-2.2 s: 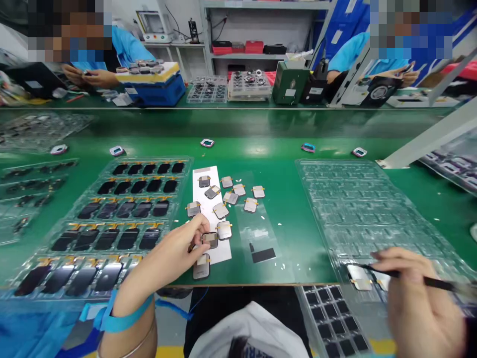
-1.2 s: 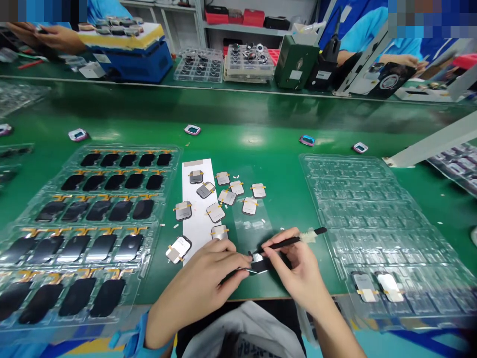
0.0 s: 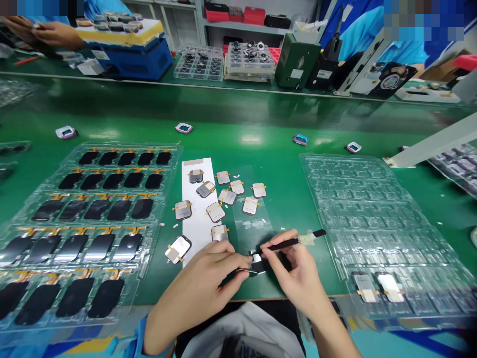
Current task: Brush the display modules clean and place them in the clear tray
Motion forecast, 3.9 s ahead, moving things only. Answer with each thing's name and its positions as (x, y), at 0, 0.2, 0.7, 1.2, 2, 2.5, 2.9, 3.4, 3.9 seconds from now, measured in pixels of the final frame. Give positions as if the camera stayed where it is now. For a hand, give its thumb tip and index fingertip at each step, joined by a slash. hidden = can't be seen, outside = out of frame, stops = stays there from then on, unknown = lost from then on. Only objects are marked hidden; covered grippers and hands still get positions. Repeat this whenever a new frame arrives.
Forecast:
black tweezer-like tool with taped handle: (292, 242) (296, 241) (323, 252) (329, 265) (322, 279) (318, 271) (317, 269) (317, 274) (321, 264)
silver-backed display module: (236, 272) (236, 272) (248, 240) (246, 241) (239, 247) (240, 244) stops
left hand: (245, 270)/(253, 268) (245, 270)/(254, 268) (246, 244)/(244, 256) (247, 242)/(250, 243) (248, 242)/(254, 210) (247, 243)/(253, 210) (246, 242)/(252, 209) (246, 244)/(253, 209) (245, 240)/(255, 212)
right hand: (268, 250)/(270, 249) (273, 246)/(277, 246) (291, 248)/(301, 248) (284, 251)/(298, 256) (271, 256)/(287, 264) (271, 249)/(286, 257) (270, 250)/(284, 256) (268, 251)/(281, 259) (276, 249)/(289, 255)

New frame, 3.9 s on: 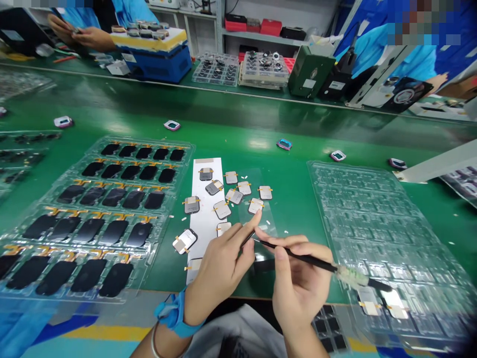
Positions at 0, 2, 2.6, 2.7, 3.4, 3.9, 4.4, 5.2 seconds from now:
black tweezer-like tool with taped handle: (324, 265) hidden (302, 257) (302, 257) (300, 253) (322, 258) (334, 275) outside
silver-backed display module: (245, 242) hidden (420, 307) stops
silver-backed display module: (185, 241) (204, 240) (257, 271) (257, 270) (257, 269) (254, 251) (251, 252) (446, 314)
left hand: (250, 238)/(261, 212) (202, 249)/(193, 249) (250, 279)/(255, 281) (250, 278)/(255, 280) (251, 278)/(253, 282) (252, 250)/(249, 257) (257, 246)/(269, 226) unknown

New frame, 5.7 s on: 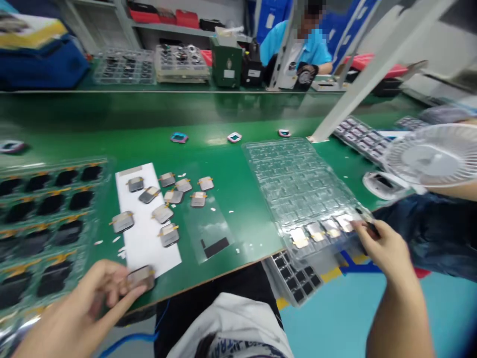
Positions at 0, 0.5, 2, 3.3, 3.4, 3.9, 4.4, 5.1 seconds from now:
black tweezer-like tool with taped handle: (369, 226) (320, 220) (242, 241) (240, 244) (241, 244) (241, 233) (242, 236) (243, 243)
silver-backed display module: hidden (185, 249) (197, 235) (194, 234) (193, 234) (193, 235) (191, 234) (189, 235)
right hand: (351, 220)/(361, 230) (311, 210)/(296, 218) (211, 234)/(213, 233) (210, 237)/(210, 237) (211, 237)/(210, 236) (215, 232)/(214, 233) (215, 234)/(213, 233) (212, 237)/(210, 238)

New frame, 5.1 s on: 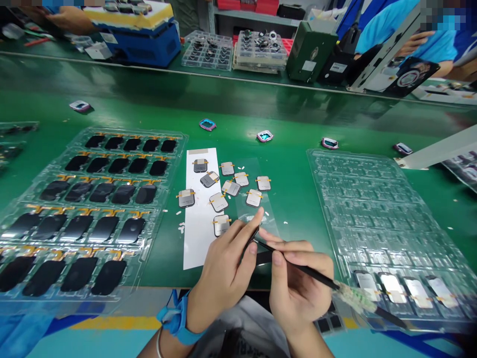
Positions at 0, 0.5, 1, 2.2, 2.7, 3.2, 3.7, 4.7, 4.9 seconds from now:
black tweezer-like tool with taped handle: (332, 284) (334, 279) (332, 286) outside outside (403, 271) (295, 233) (316, 234) (329, 244)
silver-backed display module: (251, 239) (250, 240) (250, 241) outside (459, 293) (463, 293) (470, 293) stops
silver-backed display module: (221, 226) (221, 226) (221, 226) (221, 225) (230, 234) (234, 249) (238, 260) (239, 248) (239, 241)
left hand: (253, 241)/(264, 208) (253, 239)/(265, 211) (253, 241)/(265, 211) (221, 229)/(213, 216) (234, 237)/(222, 239) (240, 250)/(238, 253) (243, 259)/(248, 263) (240, 251)/(244, 254) (243, 244)/(247, 249)
right hand: (277, 252)/(287, 259) (283, 254)/(293, 259) (277, 254)/(285, 260) outside (465, 288)/outside unknown

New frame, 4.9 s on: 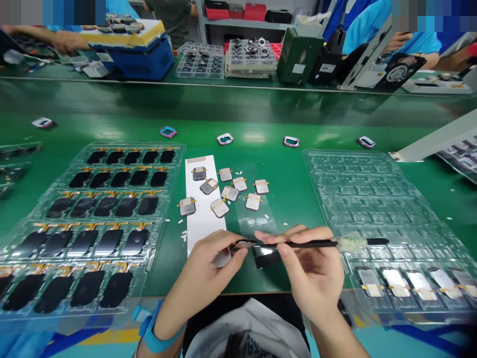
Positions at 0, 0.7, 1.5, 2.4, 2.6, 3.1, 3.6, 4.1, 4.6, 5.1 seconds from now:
black tweezer-like tool with taped handle: (324, 244) (334, 256) (319, 261) (312, 255) (311, 257) (310, 254) (311, 256) (310, 257) (314, 251) (310, 259)
silver-backed display module: (240, 246) (233, 240) (240, 243) (240, 236) stops
left hand: (244, 248)/(249, 254) (244, 236)/(252, 225) (249, 237)/(254, 208) (244, 235)/(247, 202) stops
right hand: (284, 244)/(293, 244) (285, 248)/(301, 253) (271, 244)/(282, 248) (268, 240)/(278, 244) (266, 240)/(277, 243) (266, 240)/(276, 243) (266, 240)/(276, 244) (265, 240)/(274, 243) (270, 239)/(279, 243) (263, 244)/(272, 248)

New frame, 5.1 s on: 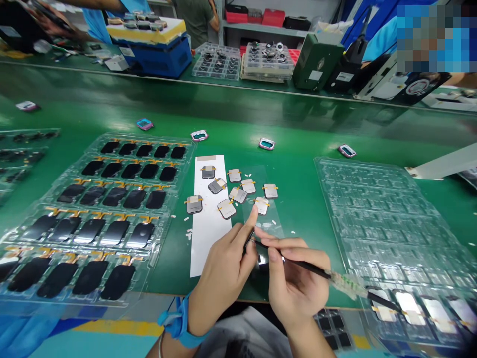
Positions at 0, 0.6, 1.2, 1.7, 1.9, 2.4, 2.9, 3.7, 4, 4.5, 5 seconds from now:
black tweezer-like tool with taped handle: (325, 274) (301, 261) (409, 268) (475, 289) (394, 278) (305, 249) (308, 247) (355, 301) (348, 295) (342, 290) (343, 295)
silver-backed display module: (249, 242) (249, 248) (383, 260) (367, 260) stops
silver-backed display module: (195, 204) (195, 204) (195, 203) (195, 205) (246, 252) (250, 263) (252, 264) (256, 250) (257, 253) (257, 250) (257, 249)
left hand: (251, 240)/(259, 207) (247, 244)/(256, 218) (193, 209)/(194, 194) (204, 211)/(200, 208) (246, 248)/(235, 256) (264, 287)/(254, 281) (264, 284)/(252, 280) (259, 249)/(272, 229) (262, 253)/(272, 219) (258, 251)/(270, 217) (257, 247)/(270, 216)
right hand: (273, 251)/(285, 257) (278, 250)/(270, 245) (394, 259)/(393, 274) (422, 273)/(402, 273) (356, 265)/(333, 269) (280, 253)/(281, 254) (283, 249)/(286, 250) (300, 269)/(315, 280) (295, 261)/(308, 272) (292, 259)/(303, 269) (290, 260)/(303, 271)

